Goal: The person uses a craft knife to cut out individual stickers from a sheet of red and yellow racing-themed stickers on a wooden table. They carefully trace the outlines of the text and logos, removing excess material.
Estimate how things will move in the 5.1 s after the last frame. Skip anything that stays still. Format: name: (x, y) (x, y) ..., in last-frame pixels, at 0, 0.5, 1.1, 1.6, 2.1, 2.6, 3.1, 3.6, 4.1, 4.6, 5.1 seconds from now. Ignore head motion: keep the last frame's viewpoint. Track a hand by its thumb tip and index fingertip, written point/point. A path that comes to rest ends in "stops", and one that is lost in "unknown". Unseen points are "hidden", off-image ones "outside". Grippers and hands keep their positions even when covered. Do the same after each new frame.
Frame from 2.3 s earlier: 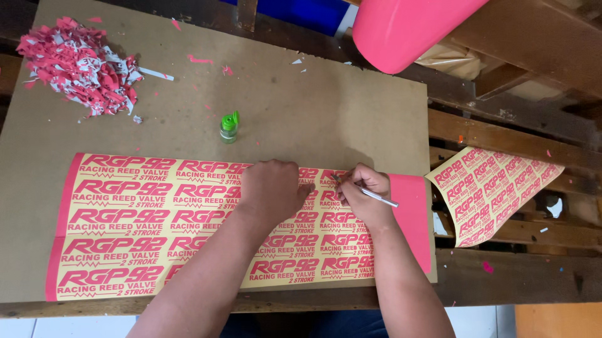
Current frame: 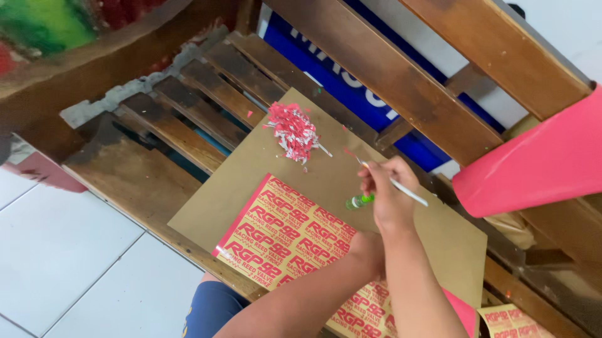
white craft knife: (399, 187) outside outside stops
left hand: (384, 269)/(384, 255) (391, 268)/(372, 252) (387, 277)/(368, 254) (389, 277)/(368, 252) stops
right hand: (372, 166)/(375, 177) outside/(472, 336) (403, 325)/(406, 329) (398, 322)/(404, 333) (399, 323)/(406, 335) (399, 323)/(407, 335) (399, 321)/(406, 334) (403, 323)/(409, 336) (400, 323)/(408, 336) (398, 325)/(405, 335) (397, 324)/(403, 333)

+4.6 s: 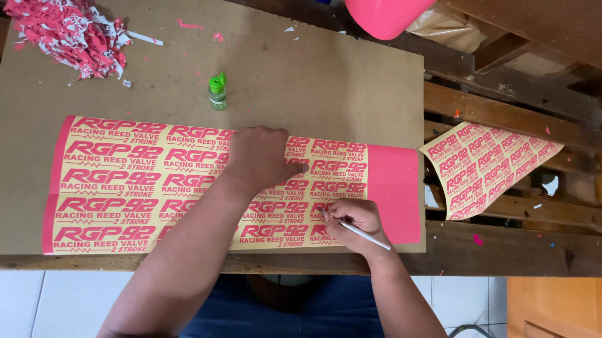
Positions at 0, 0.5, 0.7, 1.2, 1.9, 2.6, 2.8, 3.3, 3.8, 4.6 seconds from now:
white craft knife: (360, 232) (361, 231) (359, 231) (361, 231) (359, 230) (359, 231) (360, 230) (360, 230) (378, 217) (121, 23)
large red and yellow sticker sheet: (237, 189) (238, 188) (238, 188) (237, 188) (238, 187) (238, 188) (238, 187) (239, 186) (240, 185) (265, 168)
left hand: (305, 169)/(277, 151) (303, 170)/(278, 149) (304, 167)/(279, 148) (303, 168)/(278, 147) (305, 167)/(278, 148) (304, 167)/(278, 147) (304, 165)/(279, 147) (305, 166)/(279, 147) (304, 170)/(278, 147) (269, 101)/(295, 95)
right hand: (326, 215)/(334, 222) (326, 215)/(333, 221) (324, 214)/(332, 221) (325, 217)/(333, 223) (325, 216)/(333, 223) (326, 213)/(334, 223) (325, 213)/(335, 221) (326, 212)/(334, 220) (345, 205)/(349, 207) (84, 24)/(80, 39)

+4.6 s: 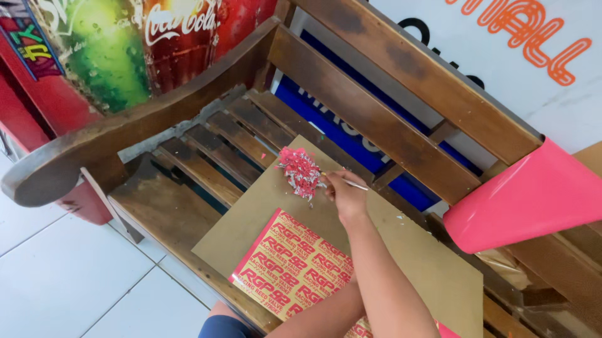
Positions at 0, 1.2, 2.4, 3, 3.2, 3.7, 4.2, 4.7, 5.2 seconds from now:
white craft knife: (348, 182) outside outside outside outside outside outside (371, 234) (360, 206)
large red and yellow sticker sheet: (334, 296) (352, 297) stops
left hand: (365, 248)/(383, 253) outside/(378, 313) outside/(377, 316) outside/(377, 318) outside/(377, 318) outside/(377, 317) outside/(375, 317) outside/(373, 318) outside/(374, 319)
right hand: (330, 175)/(325, 179) outside outside outside outside outside outside (343, 223)/(346, 230) (343, 196)/(345, 203)

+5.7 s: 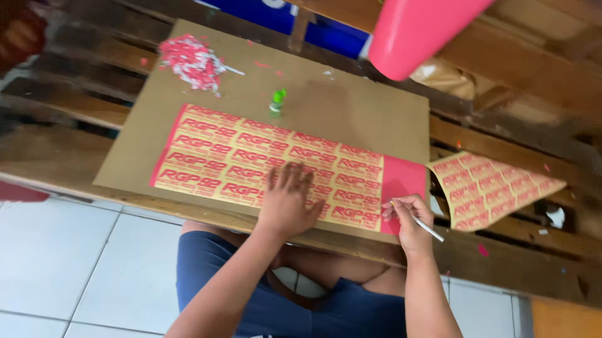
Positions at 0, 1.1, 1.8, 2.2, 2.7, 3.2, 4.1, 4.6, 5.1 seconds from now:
white craft knife: (420, 223) (389, 216) (390, 216) (392, 217) (361, 188) (216, 59) (406, 224) (382, 215) (380, 215)
right hand: (393, 199)/(393, 199) (365, 208)/(368, 210) (367, 209)/(370, 212) (367, 208)/(370, 210) (333, 175)/(337, 177) (194, 62)/(199, 68) (383, 207)/(385, 204) (361, 207)/(364, 209) (359, 209)/(363, 211)

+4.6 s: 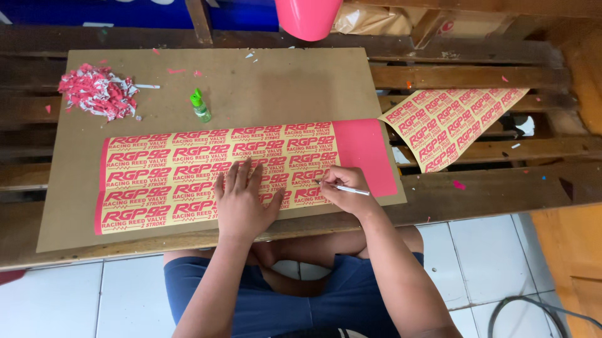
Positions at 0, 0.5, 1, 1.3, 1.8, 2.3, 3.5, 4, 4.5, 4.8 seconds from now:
white craft knife: (345, 188) (345, 188) (348, 188) (347, 187) (348, 187) (348, 186) (350, 184) (364, 180) (146, 94) (145, 94)
left hand: (282, 190)/(260, 167) (282, 191)/(259, 166) (281, 190)/(259, 165) (282, 190)/(259, 165) (281, 191)/(258, 165) (282, 191)/(258, 165) (282, 190)/(258, 166) (277, 191)/(255, 166) (278, 198)/(260, 166) (282, 207)/(262, 166)
right hand: (323, 186)/(325, 187) (323, 188)/(327, 189) (325, 185)/(328, 188) (325, 187)/(328, 189) (324, 186)/(327, 188) (323, 185)/(327, 187) (327, 184)/(330, 186) (331, 170)/(335, 175) (122, 106)/(130, 109) (123, 98)/(129, 103)

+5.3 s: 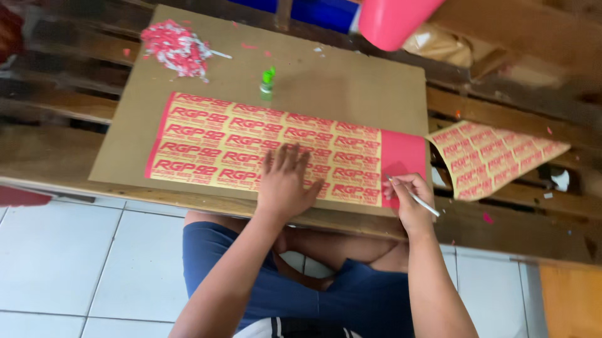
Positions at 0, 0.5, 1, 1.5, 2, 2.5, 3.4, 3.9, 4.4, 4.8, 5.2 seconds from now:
white craft knife: (416, 198) (379, 196) (366, 186) (367, 186) (366, 187) (367, 187) (373, 185) (373, 174) (215, 41) (264, 63) (383, 186)
right hand: (393, 178)/(393, 176) (356, 183)/(360, 180) (344, 183)/(348, 182) (344, 183)/(349, 184) (344, 184)/(349, 185) (345, 184)/(349, 185) (346, 182)/(350, 184) (346, 162)/(349, 165) (189, 50)/(196, 53) (234, 61)/(241, 69) (355, 176)/(358, 174)

